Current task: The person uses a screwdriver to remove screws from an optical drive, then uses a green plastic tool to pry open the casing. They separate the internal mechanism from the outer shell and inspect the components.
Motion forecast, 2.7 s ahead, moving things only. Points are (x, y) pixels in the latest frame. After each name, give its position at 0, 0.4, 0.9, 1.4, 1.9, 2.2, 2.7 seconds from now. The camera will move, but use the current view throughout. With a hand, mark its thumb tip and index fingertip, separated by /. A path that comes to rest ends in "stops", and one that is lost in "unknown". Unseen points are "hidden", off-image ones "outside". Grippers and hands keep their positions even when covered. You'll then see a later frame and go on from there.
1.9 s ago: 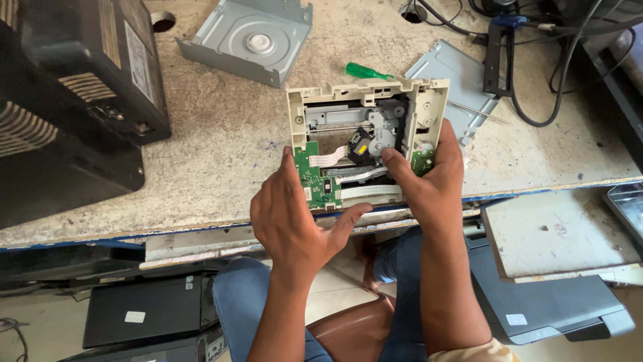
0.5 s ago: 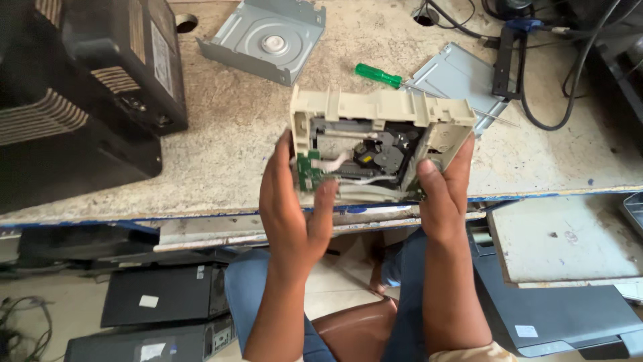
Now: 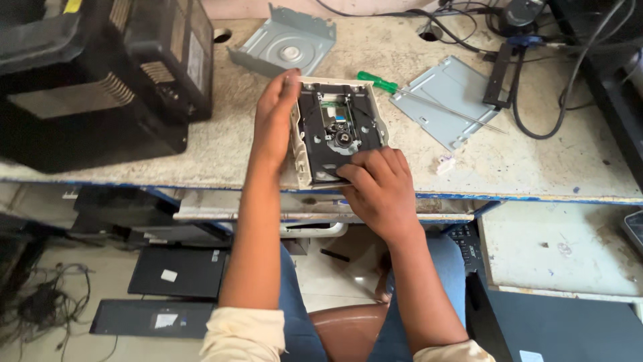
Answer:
optical drive mechanism with beige frame and black tray: (338, 131) (332, 147) (337, 146) (332, 149) (329, 145) (328, 142) (327, 129)
left hand: (290, 80)/(301, 72) (340, 102)/(319, 108) (349, 94)/(328, 99) (348, 96)/(328, 95) (346, 97)/(326, 99) (345, 94)/(324, 93) (333, 77)/(311, 78)
right hand: (346, 188)/(346, 172) (314, 212)/(342, 188) (305, 210)/(338, 190) (313, 210)/(332, 188) (295, 194)/(325, 176) (303, 169)/(322, 167) (318, 152)/(321, 152)

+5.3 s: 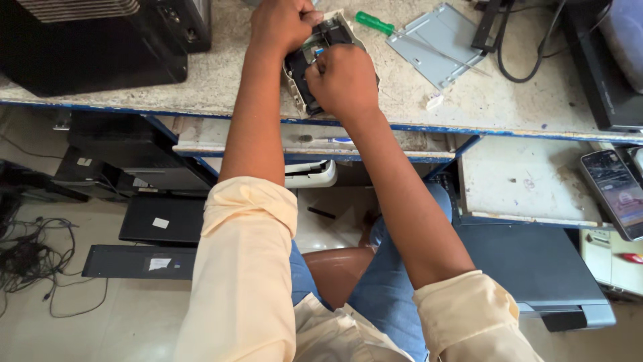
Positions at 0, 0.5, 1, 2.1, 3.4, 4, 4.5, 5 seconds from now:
optical drive mechanism with beige frame and black tray: (321, 60) (321, 58) (325, 62) (322, 61) (299, 66) (311, 70) (308, 68) (301, 68)
left hand: (319, 14)/(310, 15) (317, 8)/(307, 7) (317, 12)/(308, 13) (319, 14)/(310, 13) (291, 18)/(283, 16) (306, 23)/(295, 19) (304, 20)/(293, 19) (299, 18)/(289, 21)
right hand: (313, 64)/(325, 73) (315, 69)/(326, 72) (325, 116)/(325, 94) (312, 117)/(324, 86) (456, 130)/(464, 162) (542, 135)/(548, 163) (521, 137)/(534, 163) (533, 137)/(540, 166)

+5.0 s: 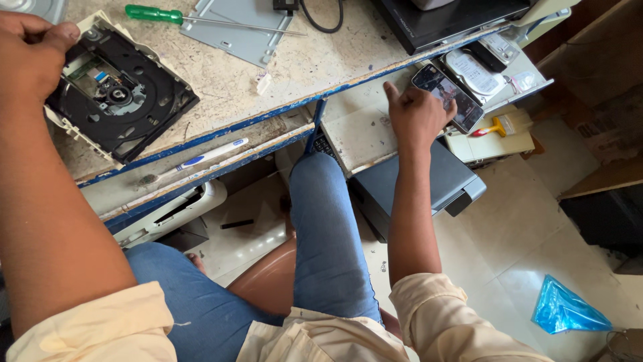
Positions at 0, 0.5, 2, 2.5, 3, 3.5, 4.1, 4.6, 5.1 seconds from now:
optical drive mechanism with beige frame and black tray: (117, 90) (120, 88) (118, 82) (118, 82) (118, 82) (118, 82) (118, 82) (118, 82) (137, 86)
left hand: (72, 30)/(61, 37) (66, 40)/(54, 41) (57, 40)/(52, 43) (56, 41)/(53, 45) (49, 36)/(50, 40) (50, 32)/(52, 37) (32, 15)/(39, 19) (35, 17)/(31, 13) (100, 39)/(79, 25)
right hand: (385, 86)/(402, 109) (387, 83)/(401, 104) (392, 84)/(407, 109) (390, 86)/(404, 112) (394, 87)/(405, 111) (387, 90)/(401, 114) (383, 94)/(400, 115) (377, 102)/(397, 123) (149, 181)/(130, 118)

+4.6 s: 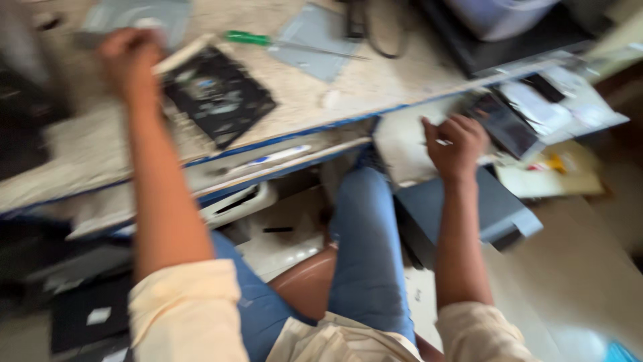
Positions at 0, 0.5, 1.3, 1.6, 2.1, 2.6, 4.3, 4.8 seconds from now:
optical drive mechanism with beige frame and black tray: (213, 93) (222, 94) (221, 92) (222, 92) (219, 91) (225, 98) (225, 94) (233, 87)
left hand: (153, 39)/(150, 37) (200, 57)/(186, 46) (194, 49)/(186, 46) (195, 48)/(187, 46) (191, 46)/(179, 43) (200, 57)/(188, 57) (202, 52)/(191, 53) (197, 48)/(194, 46)
right hand: (422, 120)/(441, 140) (232, 167)/(227, 115) (206, 110)/(232, 111) (208, 111)/(226, 110) (234, 146)/(221, 125) (226, 158)/(230, 126) (214, 114)/(232, 115) (216, 116)/(230, 114)

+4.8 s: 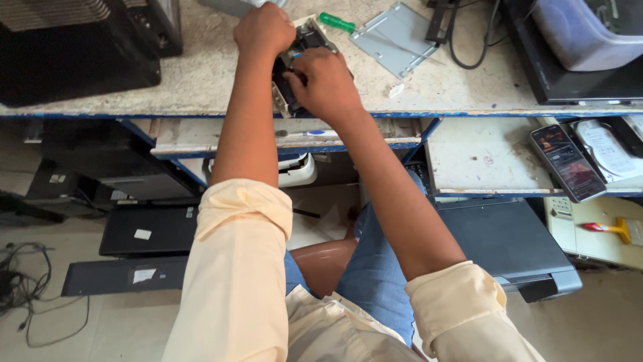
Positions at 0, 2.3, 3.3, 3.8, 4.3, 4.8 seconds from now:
left hand: (286, 23)/(283, 21) outside/(256, 5) (268, 36)/(250, 17) (263, 50)/(259, 23) (257, 57)/(260, 27) (263, 47)/(260, 27)
right hand: (288, 77)/(300, 78) (349, 90)/(355, 98) (309, 143)/(314, 97) (298, 118)/(310, 87) (313, 133)/(317, 101) (299, 115)/(305, 85)

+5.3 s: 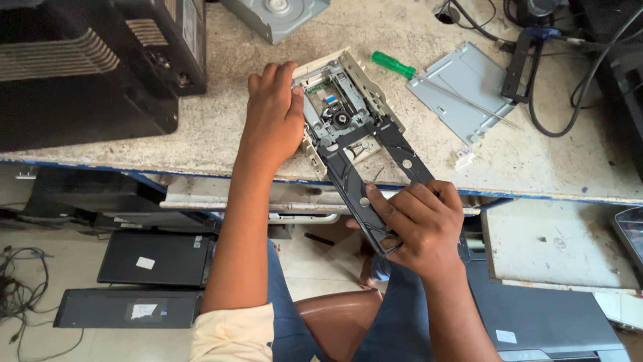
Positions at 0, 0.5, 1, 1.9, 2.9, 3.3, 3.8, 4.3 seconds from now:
optical drive mechanism with beige frame and black tray: (358, 135) (357, 126) (359, 116) (372, 118) (372, 126) (372, 126) (369, 122) (372, 128)
left hand: (297, 93)/(296, 66) (299, 90)/(294, 63) (299, 95)/(293, 71) (293, 109)/(304, 64) (292, 111)/(301, 62) (297, 102)/(304, 64) (298, 103)/(306, 62) (291, 112)/(300, 62)
right hand: (352, 220)/(369, 191) (351, 213)/(363, 162) (392, 223)/(404, 163) (401, 196)/(436, 132) (434, 231)/(431, 175) (437, 227)/(432, 171) (416, 214)/(418, 162) (438, 231)/(437, 176)

